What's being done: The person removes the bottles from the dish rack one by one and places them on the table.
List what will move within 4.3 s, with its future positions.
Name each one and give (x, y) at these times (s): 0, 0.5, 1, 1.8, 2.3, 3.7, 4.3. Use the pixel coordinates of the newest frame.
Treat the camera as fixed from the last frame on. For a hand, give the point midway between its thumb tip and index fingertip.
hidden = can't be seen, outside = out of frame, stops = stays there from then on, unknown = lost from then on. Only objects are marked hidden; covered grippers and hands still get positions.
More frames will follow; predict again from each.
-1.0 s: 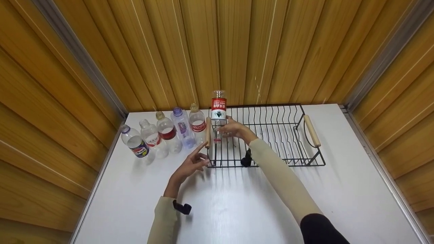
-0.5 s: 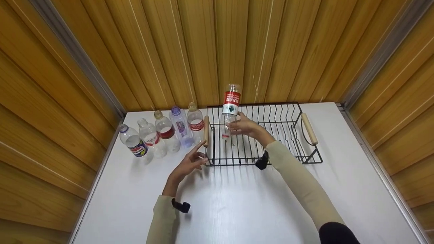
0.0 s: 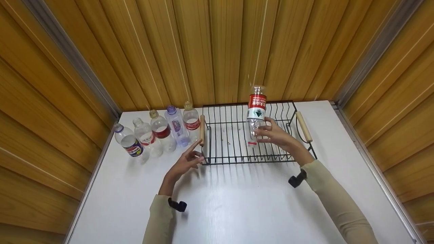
clear water bottle with red and white label and red cap: (256, 115) (261, 117) (250, 124) (244, 145) (242, 151) (207, 144) (172, 148)
left hand: (206, 151) (206, 151) (205, 151) (205, 145) (228, 156) (197, 152) (177, 157)
right hand: (264, 126) (271, 129) (266, 135) (266, 144) (264, 148) (308, 123) (310, 126)

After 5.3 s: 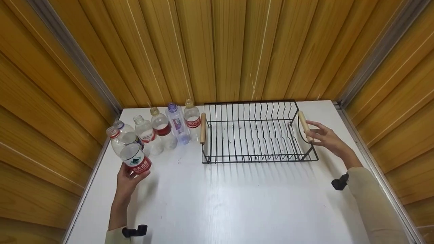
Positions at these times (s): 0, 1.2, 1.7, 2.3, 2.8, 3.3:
clear water bottle with red and white label and red cap: (132, 153) (117, 164) (119, 162) (114, 157) (114, 150) (114, 148)
left hand: (145, 164) (128, 173) (129, 170) (123, 166) (123, 161) (124, 160)

